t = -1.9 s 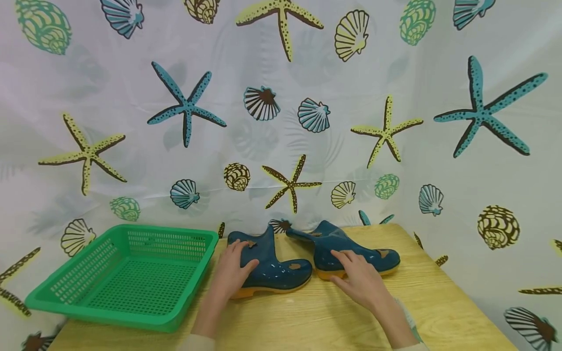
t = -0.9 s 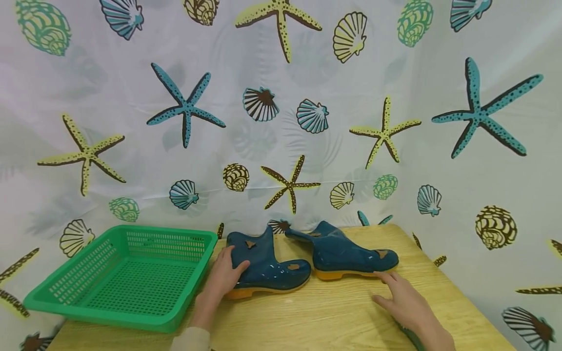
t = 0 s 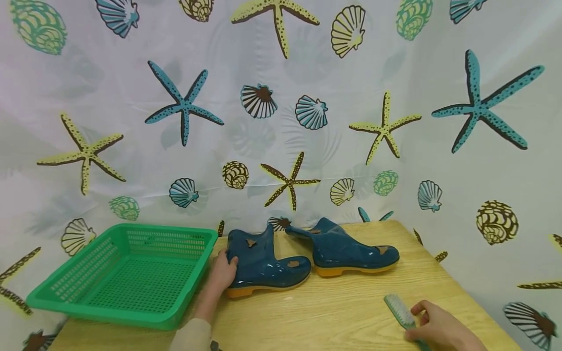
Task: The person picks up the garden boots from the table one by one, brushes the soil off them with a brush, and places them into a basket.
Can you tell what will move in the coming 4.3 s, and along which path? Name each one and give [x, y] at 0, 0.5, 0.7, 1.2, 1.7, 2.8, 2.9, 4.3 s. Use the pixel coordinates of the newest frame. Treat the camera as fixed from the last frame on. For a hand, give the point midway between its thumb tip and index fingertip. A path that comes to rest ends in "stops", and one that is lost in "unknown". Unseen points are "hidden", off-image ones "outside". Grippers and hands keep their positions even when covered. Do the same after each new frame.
pale green scrub brush: [408, 321] [406, 321] [404, 321] [400, 321] [400, 320] [401, 313] [401, 313] [391, 297]
right hand: [401, 315] [406, 324] [405, 324] [404, 325] [404, 324] [400, 318] [400, 317] [389, 294]

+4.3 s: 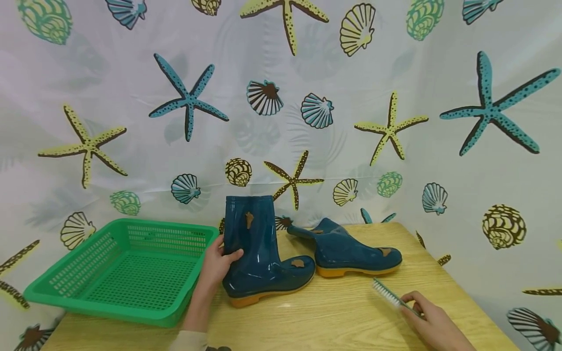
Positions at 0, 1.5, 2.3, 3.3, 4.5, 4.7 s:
pale green scrub brush: [397, 299] [383, 282] [355, 254] [304, 239] [287, 240] [285, 242]
left hand: [243, 238] [242, 240] [242, 241] [247, 243] [251, 249] [250, 250]
right hand: [392, 296] [381, 280] [355, 252] [308, 238] [293, 241] [291, 243]

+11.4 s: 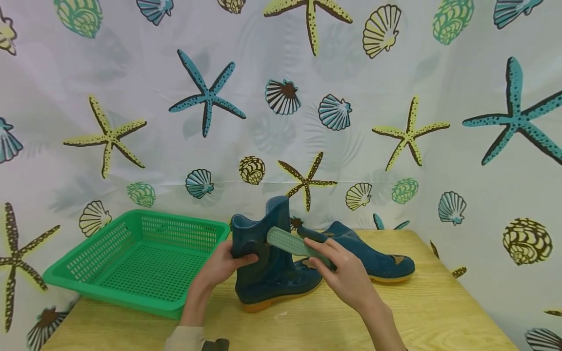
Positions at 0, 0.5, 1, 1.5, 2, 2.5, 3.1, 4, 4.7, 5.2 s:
pale green scrub brush: [300, 247] [299, 270] [316, 249] [322, 247] [322, 248] [319, 255] [318, 259] [322, 264] [327, 261] [327, 264]
right hand: [308, 248] [304, 266] [320, 249] [325, 246] [325, 247] [321, 254] [319, 258] [326, 264] [330, 261] [332, 265]

